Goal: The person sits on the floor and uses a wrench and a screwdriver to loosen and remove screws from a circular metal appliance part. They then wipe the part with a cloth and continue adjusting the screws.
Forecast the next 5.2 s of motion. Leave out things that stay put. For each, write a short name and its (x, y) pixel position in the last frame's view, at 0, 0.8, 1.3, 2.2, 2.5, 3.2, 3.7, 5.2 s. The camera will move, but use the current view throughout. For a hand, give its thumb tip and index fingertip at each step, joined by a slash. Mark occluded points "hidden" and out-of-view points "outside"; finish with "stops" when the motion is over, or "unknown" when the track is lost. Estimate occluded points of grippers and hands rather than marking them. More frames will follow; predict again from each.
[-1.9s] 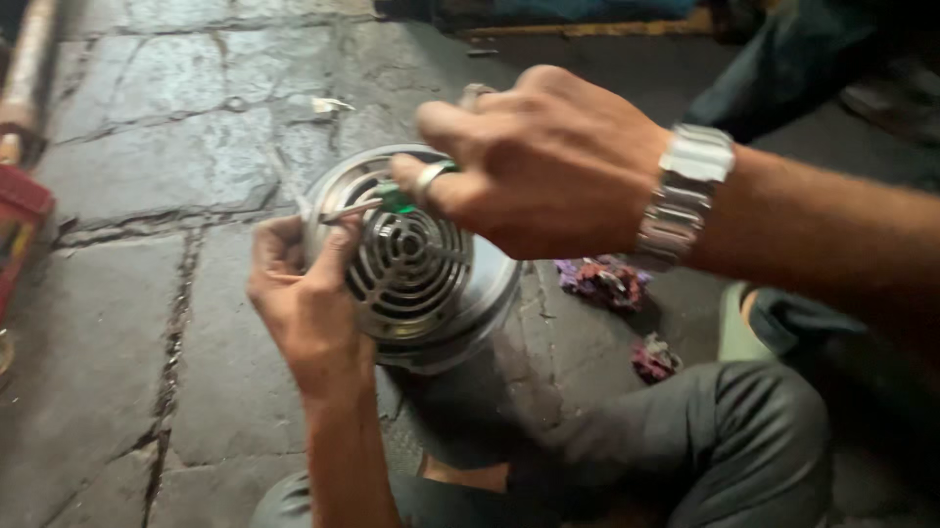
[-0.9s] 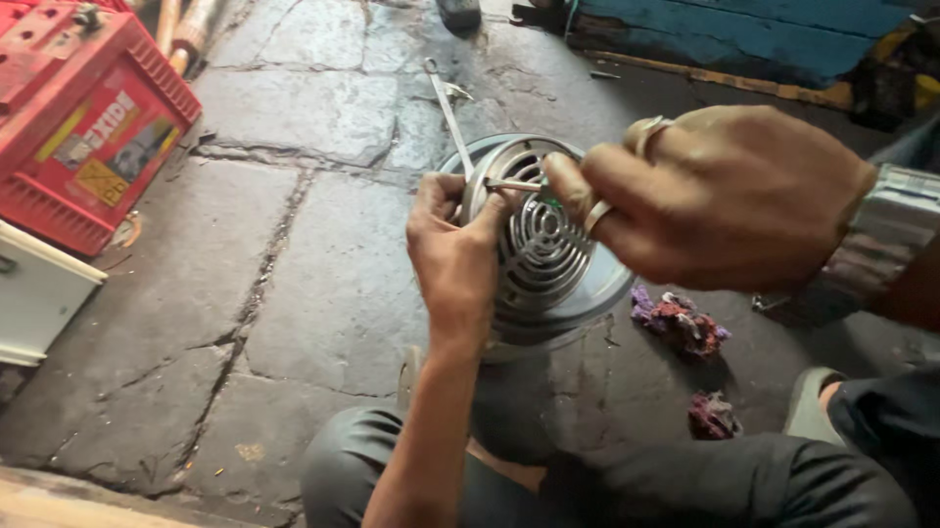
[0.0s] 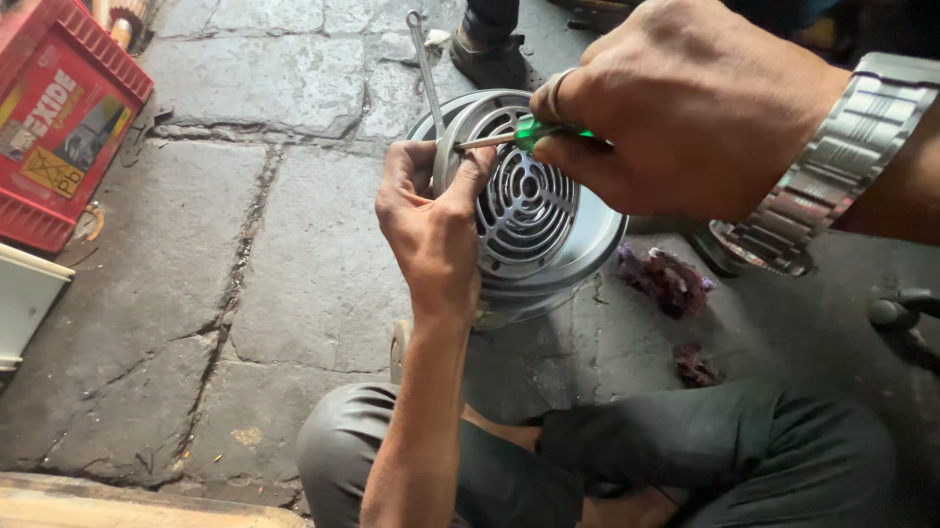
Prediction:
round metal horn with grille: (511, 188) (525, 181) (517, 186) (559, 242) (571, 250) (544, 224) stops
green-handled screwdriver: (526, 133) (540, 128) (545, 150) (720, 151) (727, 278) (711, 225) (741, 347) (743, 259)
slim silver wrench: (427, 76) (455, 65) (448, 91) (642, 182) (661, 291) (636, 245) (644, 289) (642, 261)
left hand: (481, 144)/(463, 154) (492, 141)/(469, 149) (484, 155)/(461, 160) (574, 279)/(566, 238) (598, 314)/(640, 258) (600, 244)/(610, 199) (593, 249)/(604, 202) (590, 246)/(602, 203)
right hand: (555, 150)/(587, 127) (537, 139)/(525, 110) (570, 168)/(616, 164) (678, 194)/(635, 191) (666, 292)/(646, 289) (678, 229)/(664, 228) (682, 315)/(668, 304) (703, 261)/(677, 263)

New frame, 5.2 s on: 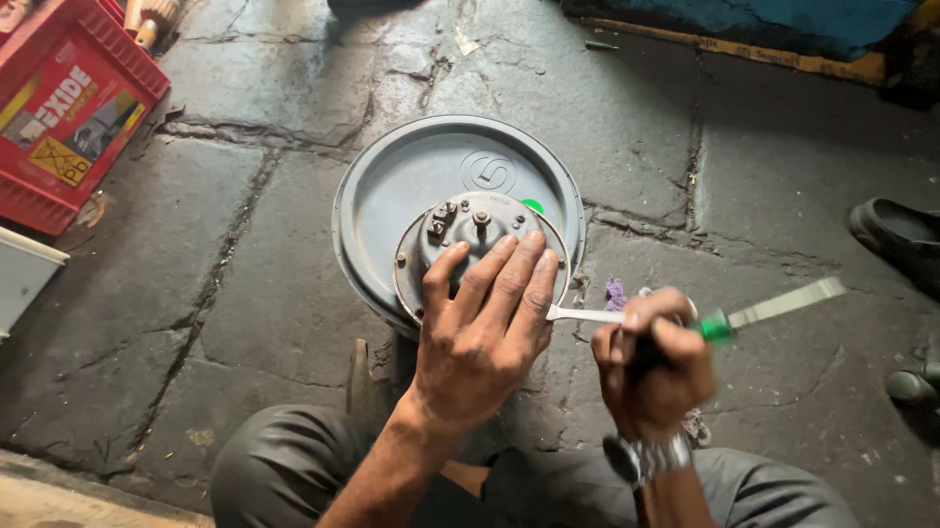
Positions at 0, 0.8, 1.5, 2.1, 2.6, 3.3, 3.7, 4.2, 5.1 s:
green-handled screwdriver: (715, 327) (687, 246) (681, 225) (689, 245) (619, 190) (695, 251) (710, 289) (699, 383) (709, 407)
slim silver wrench: (602, 315) (599, 289) (597, 277) (599, 293) (573, 269) (598, 298) (601, 316) (592, 343) (598, 341)
left hand: (533, 298)/(546, 251) (543, 294)/(553, 253) (545, 290)/(554, 257) (542, 294)/(543, 274) (537, 284)/(538, 274) (532, 287)/(535, 268) (532, 293)/(538, 270) (530, 292)/(539, 268) (549, 295)/(548, 278)
right hand: (670, 324)/(641, 323) (664, 262)/(646, 285) (653, 250)/(630, 273) (655, 266)/(634, 289) (603, 224)/(599, 252) (659, 278)/(634, 303) (660, 309)/(631, 330) (640, 376)/(609, 378) (629, 371)/(623, 345)

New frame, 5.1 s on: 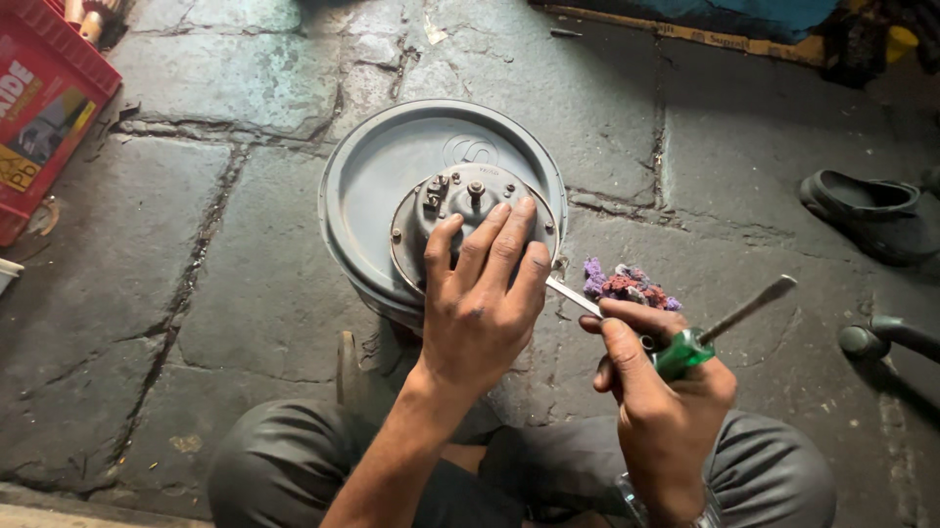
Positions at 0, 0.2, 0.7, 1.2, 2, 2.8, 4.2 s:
round metal horn with grille: (474, 236) (484, 221) (463, 230) (465, 232) (467, 233) (469, 229) (480, 189)
green-handled screwdriver: (687, 351) (672, 345) (658, 320) (731, 302) (683, 230) (678, 301) (563, 281)
slim silver wrench: (585, 302) (582, 292) (586, 289) (608, 289) (598, 259) (621, 290) (550, 73)
left hand: (537, 262)/(536, 246) (537, 264)/(538, 245) (521, 287)/(524, 260) (527, 290)/(524, 256) (528, 282)/(539, 246) (527, 277)/(535, 270) (508, 200)/(488, 142)
right hand: (615, 326)/(607, 304) (618, 320)/(607, 308) (597, 304)/(593, 284) (670, 278)/(647, 281) (625, 230)/(622, 245) (652, 296)/(641, 256) (567, 305)/(582, 267)

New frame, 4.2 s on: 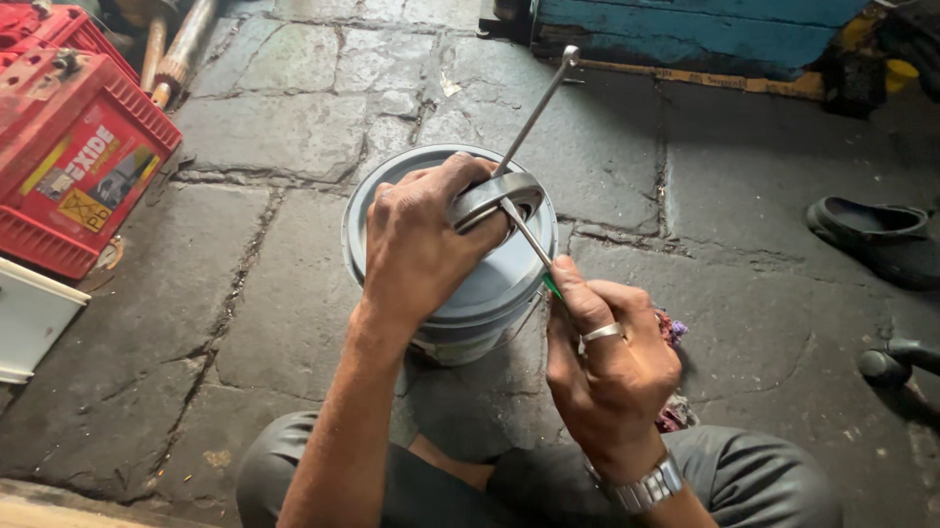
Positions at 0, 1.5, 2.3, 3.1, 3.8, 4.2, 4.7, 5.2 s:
slim silver wrench: (535, 116) (532, 117) (534, 124) (530, 127) (536, 132) (537, 133) (545, 135) (547, 132)
left hand: (507, 213)/(489, 169) (511, 213)/(496, 181) (510, 220)/(490, 180) (512, 215)/(492, 182) (509, 222)/(499, 185) (506, 221)/(497, 186) (515, 222)/(503, 188) (514, 226)/(503, 193)
right hand: (557, 297)/(563, 262) (559, 289)/(550, 266) (582, 278)/(535, 281) (553, 278)/(558, 265) (547, 281)/(551, 274) (547, 282)/(553, 273) (559, 281)/(541, 292) (579, 269)/(540, 303)

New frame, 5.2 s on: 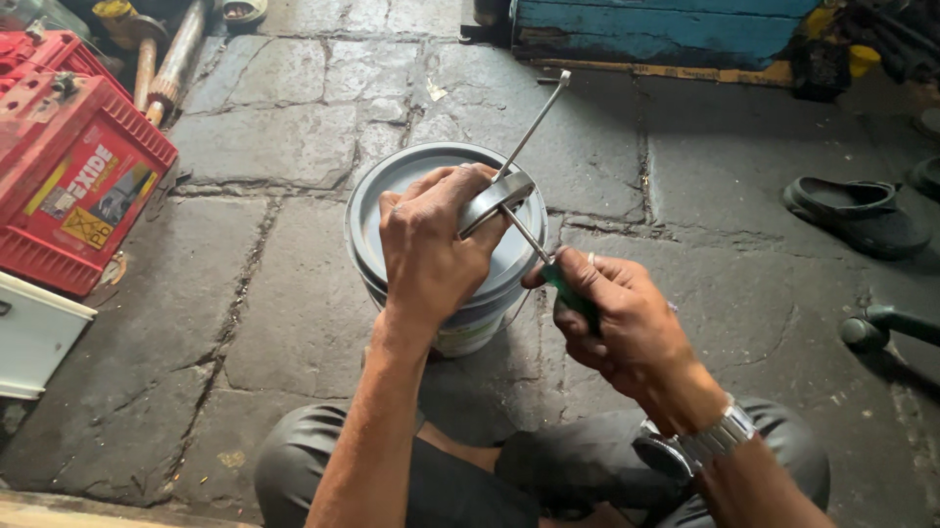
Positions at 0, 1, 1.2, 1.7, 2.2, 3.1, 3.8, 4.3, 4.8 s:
round metal horn with grille: (488, 204) (494, 269) (481, 271) (471, 262) (466, 260) (489, 203) stops
green-handled screwdriver: (552, 268) (727, 225) (681, 244) (655, 255) (655, 307) (574, 270) (561, 264) (567, 261) (561, 275)
slim silver wrench: (533, 126) (612, 239) (592, 268) (574, 276) (573, 296) (499, 112) (507, 115) (518, 122) (531, 131)
left hand: (508, 216)/(496, 185) (507, 330)/(526, 249) (512, 345)/(539, 273) (515, 306)/(542, 253) (516, 284)/(527, 251) (511, 199)/(495, 166) (505, 205)/(491, 171) (512, 210)/(495, 173) (509, 205)/(499, 181)
right hand: (571, 253)/(536, 288) (702, 225)/(672, 237) (660, 242)/(641, 257) (628, 259)/(612, 272) (611, 303)/(599, 309) (570, 289)/(595, 242) (558, 279)/(577, 251) (557, 280)/(579, 258) (578, 257)/(555, 279)

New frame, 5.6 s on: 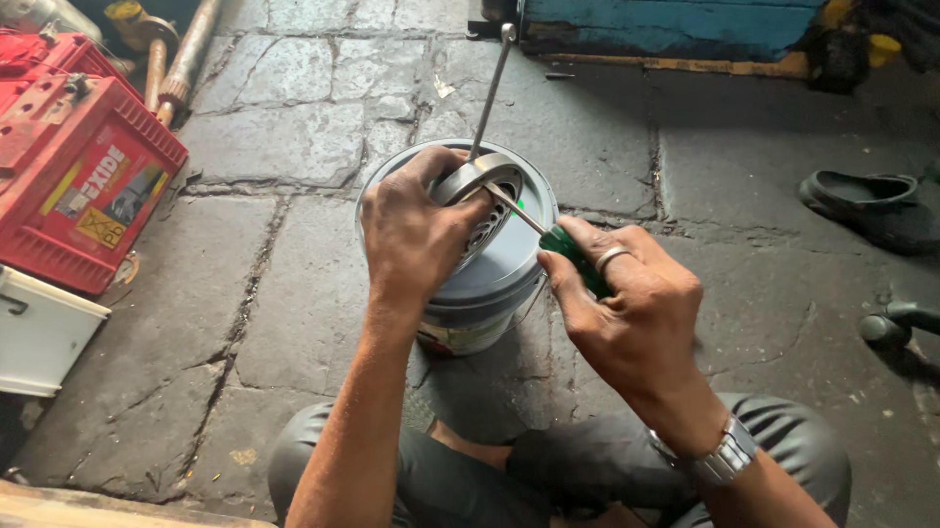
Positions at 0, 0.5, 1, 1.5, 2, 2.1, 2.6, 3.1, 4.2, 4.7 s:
round metal horn with grille: (470, 198) (477, 196) (480, 196) (482, 187) (478, 184) (477, 186) (480, 191) (482, 187) (483, 227) (499, 229)
green-handled screwdriver: (554, 239) (546, 237) (551, 259) (553, 254) (555, 245) (551, 246) (554, 252) (552, 250) (636, 187) (673, 184)
slim silver wrench: (491, 94) (494, 90) (510, 104) (517, 98) (511, 102) (511, 104) (516, 113) (518, 111) (546, 197) (586, 203)
left hand: (493, 189)/(471, 162) (495, 188)/(477, 156) (497, 196)/(478, 169) (505, 189)/(488, 159) (501, 185)/(484, 163) (500, 194)/(483, 170) (493, 205)/(484, 175) (497, 202)/(487, 172) (492, 254)/(505, 200) (520, 264)/(541, 226)
right hand: (548, 254)/(565, 215) (538, 256)/(561, 215) (569, 240)/(554, 251) (548, 263)/(567, 235) (540, 267)/(568, 232) (550, 266)/(570, 224) (548, 265)/(558, 239) (552, 253)/(538, 253) (592, 188)/(566, 185) (651, 169)/(624, 191)

